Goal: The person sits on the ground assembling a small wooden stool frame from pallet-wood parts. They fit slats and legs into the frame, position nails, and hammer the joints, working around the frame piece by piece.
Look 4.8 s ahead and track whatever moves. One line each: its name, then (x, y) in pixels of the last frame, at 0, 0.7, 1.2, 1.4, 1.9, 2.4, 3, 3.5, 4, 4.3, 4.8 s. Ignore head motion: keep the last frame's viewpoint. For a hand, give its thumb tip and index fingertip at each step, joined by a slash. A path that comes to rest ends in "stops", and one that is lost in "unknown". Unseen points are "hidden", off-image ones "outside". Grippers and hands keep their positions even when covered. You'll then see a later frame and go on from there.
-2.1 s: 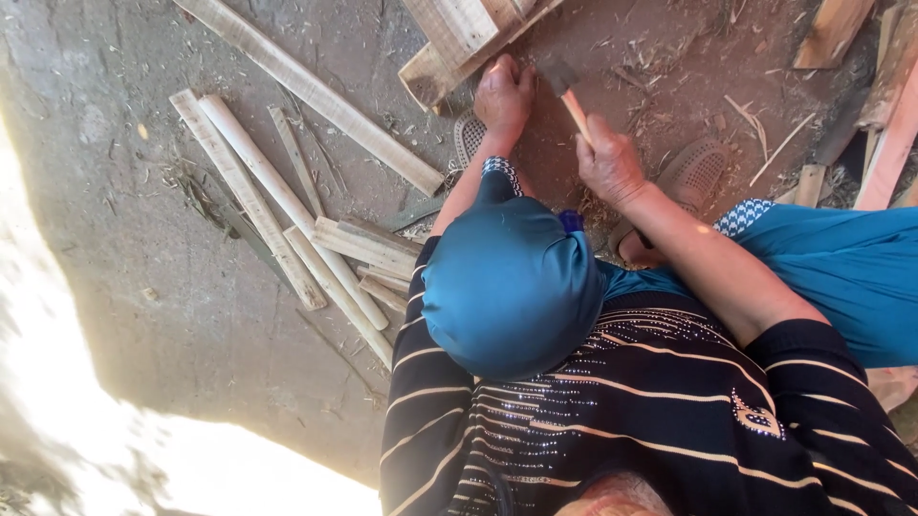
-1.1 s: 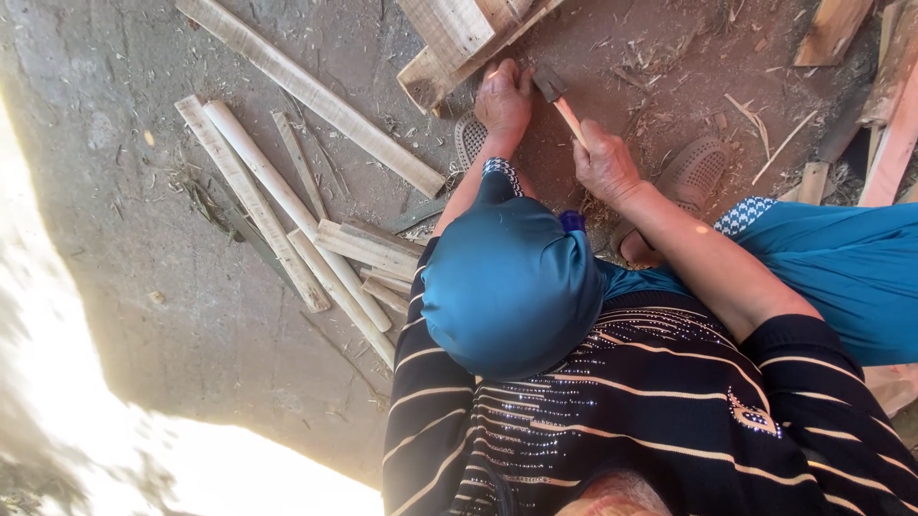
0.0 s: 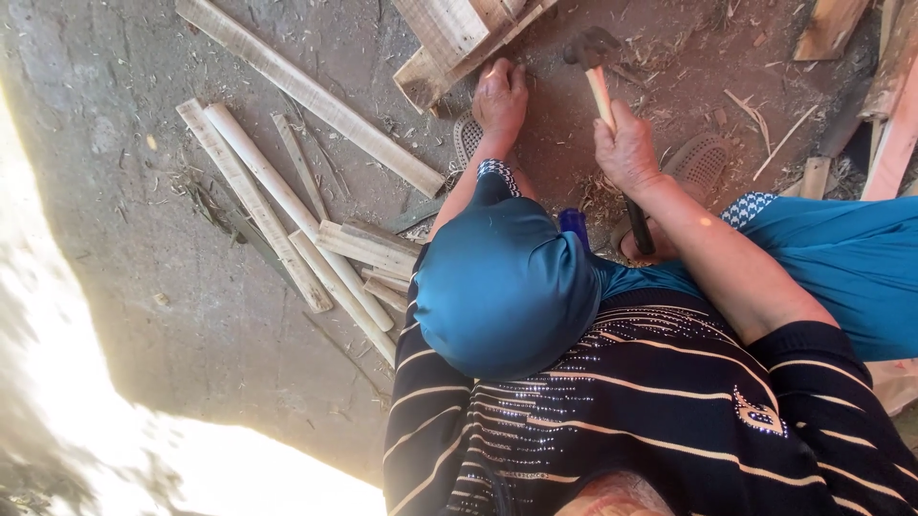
claw hammer with wooden handle and black grip: (611, 129) (616, 127) (620, 130) (625, 133) (696, 94) (545, 130) (511, 132) (504, 138) (493, 143) (487, 154) (497, 159)
left hand: (520, 67)/(511, 73) (524, 72)/(520, 76) (527, 76)/(519, 75) (544, 91)/(535, 89) (467, 168)/(468, 160) (370, 46)/(371, 41) (382, 42)/(375, 36) (384, 46)/(376, 37) (404, 32)/(392, 21) (401, 33)/(391, 21) (389, 39)/(384, 30)
right hand: (599, 123)/(600, 122) (606, 120)/(606, 121) (606, 116)/(604, 117) (616, 108)/(616, 110) (676, 71)/(688, 72) (519, 134)/(519, 129) (495, 141)/(489, 131) (487, 144)/(481, 136) (480, 151)/(474, 143) (477, 166)/(468, 156) (486, 167)/(477, 159)

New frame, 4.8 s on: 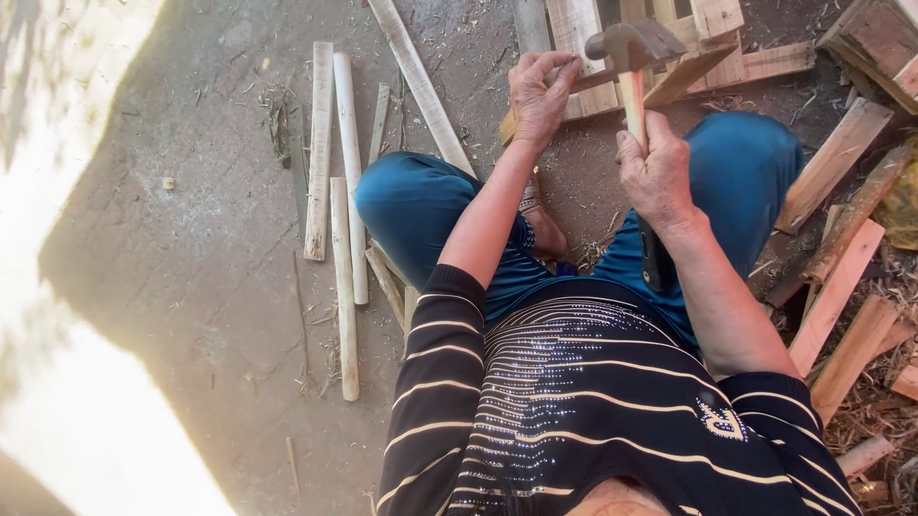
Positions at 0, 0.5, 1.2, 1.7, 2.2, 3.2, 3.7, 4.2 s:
claw hammer with wooden handle and black grip: (637, 132) (675, 144) (626, 135) (626, 118) (623, 115) (639, 125) stops
left hand: (576, 65)/(573, 61) (573, 61)/(570, 60) (571, 65)/(571, 61) (572, 64)/(571, 63) (574, 67)/(573, 64) (584, 82)/(581, 67) (567, 72)/(562, 69) (583, 136)/(576, 135)
right hand: (625, 136)/(624, 126) (657, 147)/(659, 134) (617, 142)/(615, 128) (617, 123)/(613, 98) (617, 120)/(612, 96) (631, 129)/(626, 114) (628, 129)/(620, 116) (610, 134)/(616, 119)

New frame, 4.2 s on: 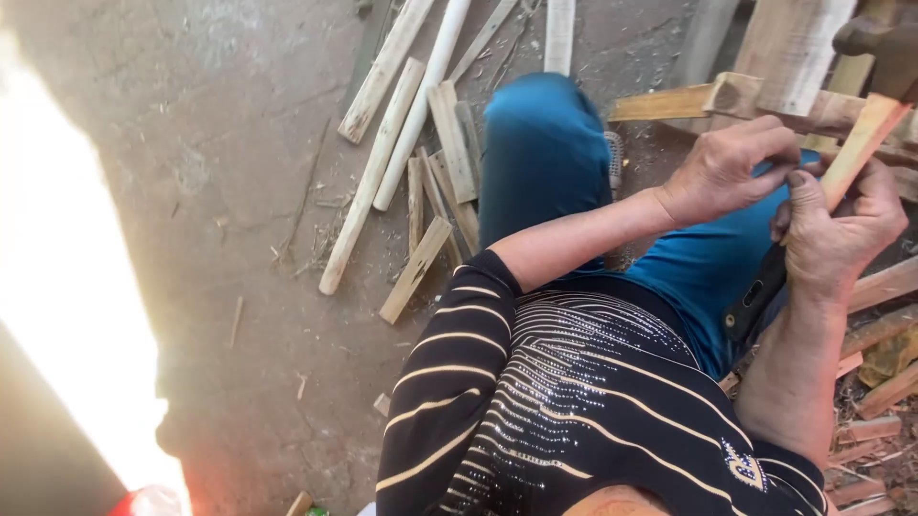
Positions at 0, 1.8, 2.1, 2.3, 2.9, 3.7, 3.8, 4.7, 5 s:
claw hammer with wooden handle and black grip: (835, 183) hidden (797, 225) (857, 193) (917, 232) (911, 236) (909, 237) (894, 233) (891, 231)
short round wooden stick: hidden (348, 100) (316, 51) (442, 70) (784, 146) (784, 139) (782, 140) (748, 147) (741, 147)
left hand: (790, 167)/(788, 162) (333, 79)/(326, 71) (287, 45)/(238, 21) (471, 71)/(392, 26) (780, 169)/(795, 134) (785, 150)/(797, 134) (781, 150)/(797, 131) (789, 143)/(801, 125) (791, 140)/(797, 122)

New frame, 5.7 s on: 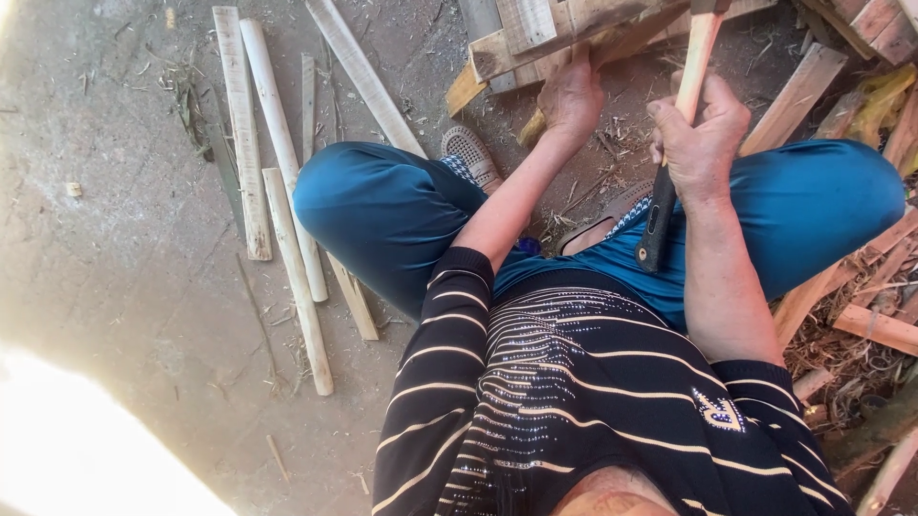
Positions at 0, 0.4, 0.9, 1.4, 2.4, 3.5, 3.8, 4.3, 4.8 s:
claw hammer with wooden handle and black grip: (683, 118) (683, 118) (686, 121) (674, 120) (652, 128) (651, 129) (650, 130) (659, 137) (633, 151)
short round wooden stick: (559, 97) (562, 89) (559, 102) (541, 98) (535, 97) (540, 95) (536, 93) (529, 85) (528, 78)
left hand: (591, 70)/(591, 49) (591, 71)/(598, 53) (590, 74)/(590, 58) (555, 119)/(533, 93) (546, 111)/(526, 89) (546, 113)/(528, 84) (544, 111)/(526, 83) (540, 105)/(520, 78) (542, 95)/(519, 68)
right hand: (654, 106)/(673, 77) (654, 105)/(673, 78) (658, 103)/(677, 76) (644, 105)/(661, 79) (621, 116)/(633, 84) (619, 117)/(631, 86) (620, 117)/(631, 85) (626, 122)/(637, 93) (614, 137)/(616, 129)

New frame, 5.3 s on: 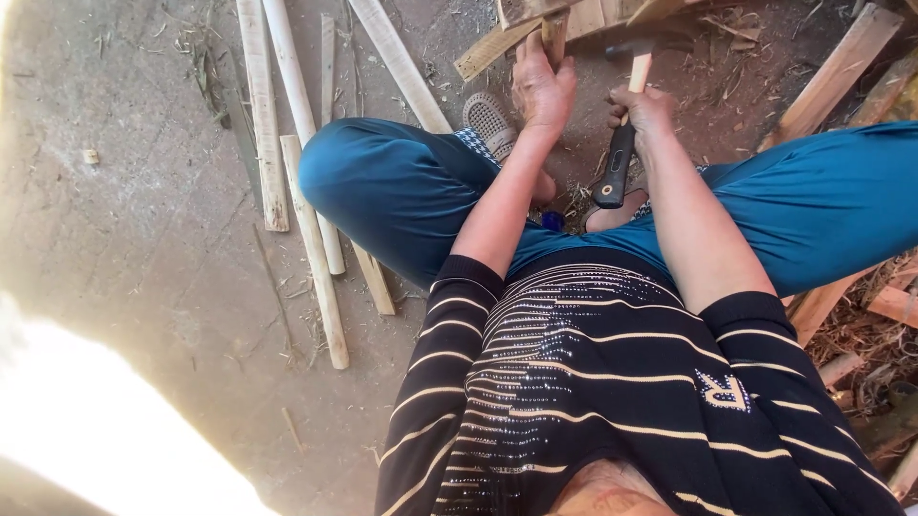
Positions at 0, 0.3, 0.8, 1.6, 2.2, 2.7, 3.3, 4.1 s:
claw hammer with wooden handle and black grip: (631, 112) (619, 118) (624, 93) (628, 79) stops
short round wooden stick: (554, 43) (556, 37) (545, 35) (510, 38) (493, 62) (470, 28) (482, 17) (477, 14)
left hand: (566, 63)/(545, 34) (570, 60)/(547, 30) (558, 56)/(539, 29) (527, 47)/(510, 33) (501, 50)/(469, 26) (488, 17)/outside (494, 12)/outside (493, 17)/outside
right hand: (618, 92)/(620, 88) (605, 93)/(606, 92) (624, 64)/(603, 51) (629, 45)/(604, 26) (634, 39)/(609, 23) (630, 39)/(606, 22) stops

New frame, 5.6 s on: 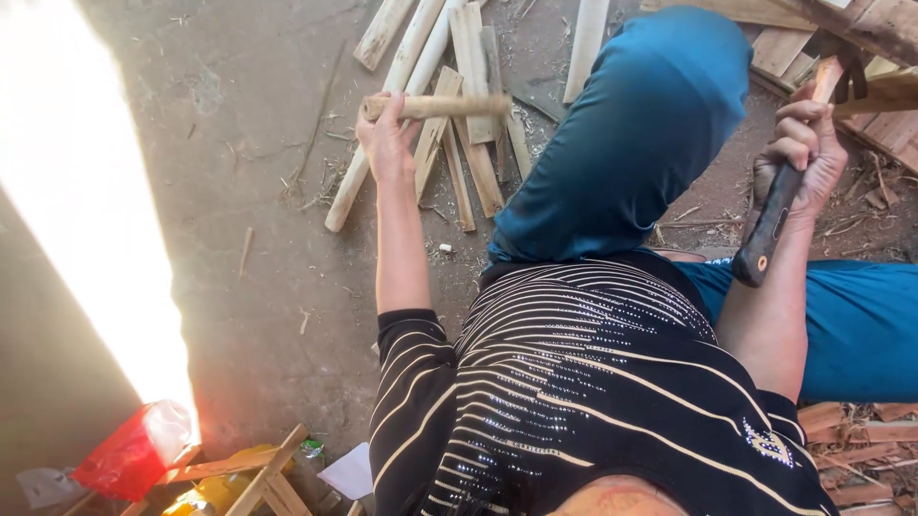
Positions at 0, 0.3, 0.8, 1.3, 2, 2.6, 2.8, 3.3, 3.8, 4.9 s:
claw hammer with wooden handle and black grip: (798, 151) (807, 148) (809, 148) (803, 159) (804, 144) (807, 159) (809, 162) (808, 161) (809, 161) (816, 158)
short round wooden stick: (436, 106) (462, 85) (495, 48) outside outside stops
short wide flat wooden slat: (470, 72) (470, 72) (470, 72) (470, 72) (470, 72) outside outside outside (719, 10) outside
left hand: (396, 96)/(388, 93) (411, 110)/(414, 102) (492, 51)/(472, 21) outside (478, 89)/(456, 84) (478, 24)/(458, 2) outside outside (714, 27)/(704, 29) (705, 23)/outside
right hand: (830, 105)/(814, 76) (842, 101)/(828, 73) (844, 104)/(830, 77) (835, 121)/(821, 90) (832, 105)/(817, 76) (841, 117)/(830, 86) (847, 117)/(832, 88) (846, 117)/(836, 91) (851, 115)/(836, 88) (858, 108)/(841, 80)

